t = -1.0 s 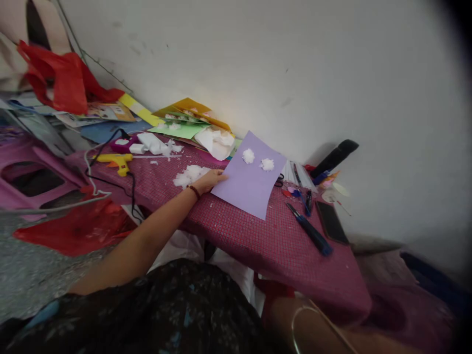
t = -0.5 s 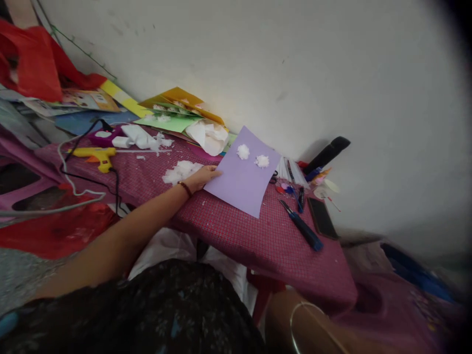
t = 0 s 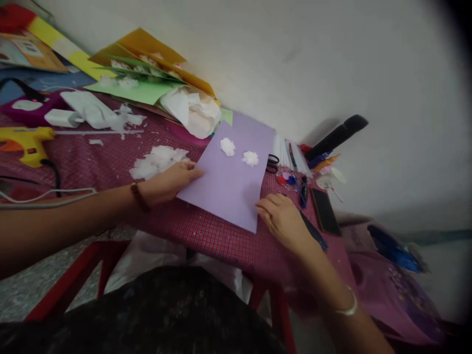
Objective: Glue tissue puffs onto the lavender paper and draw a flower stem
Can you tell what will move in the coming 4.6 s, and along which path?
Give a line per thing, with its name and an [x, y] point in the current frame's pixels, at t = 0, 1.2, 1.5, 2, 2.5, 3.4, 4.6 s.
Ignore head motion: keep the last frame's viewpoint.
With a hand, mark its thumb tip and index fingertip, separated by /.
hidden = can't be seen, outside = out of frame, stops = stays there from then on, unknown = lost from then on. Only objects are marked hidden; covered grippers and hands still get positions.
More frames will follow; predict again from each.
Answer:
lavender paper with two white tissue puffs: [228, 177] [226, 190] stops
thin wooden pencil: hidden [224, 177] [224, 176] [225, 177] [229, 186] [233, 206] [267, 185]
right hand: [259, 207]/[257, 208] [228, 198]/[217, 191] [228, 197]/[217, 190] [231, 198]/[220, 191] [235, 208]/[227, 200] [258, 216]/[240, 214] [258, 208]/[255, 195]

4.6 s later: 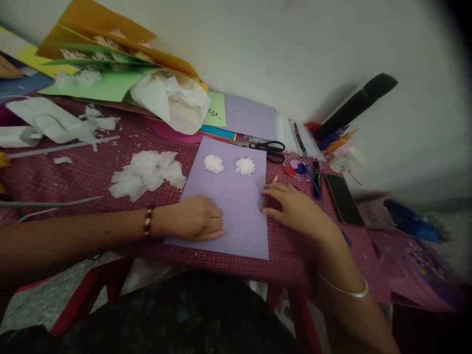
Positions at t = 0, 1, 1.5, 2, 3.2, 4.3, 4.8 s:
thin wooden pencil: [274, 182] [272, 188] [274, 202] [275, 197] [256, 192] [270, 193] [270, 193]
left hand: [223, 232]/[208, 229] [211, 268]/[204, 259] unknown
right hand: [266, 209]/[260, 194] [270, 196]/[271, 201] [268, 197]/[266, 196] [268, 193]/[266, 193] [256, 194]/[255, 197] [271, 189]/[265, 186] [271, 188]/[264, 186]

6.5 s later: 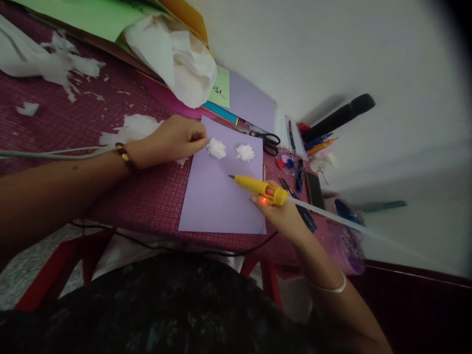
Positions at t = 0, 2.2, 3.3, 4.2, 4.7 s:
yellow hot glue gun: [262, 190] hidden [257, 195] stops
left hand: [207, 140]/[198, 146] [257, 174]/[267, 167] [201, 140]/[191, 144] [202, 141]/[195, 148] [203, 141]/[196, 148]

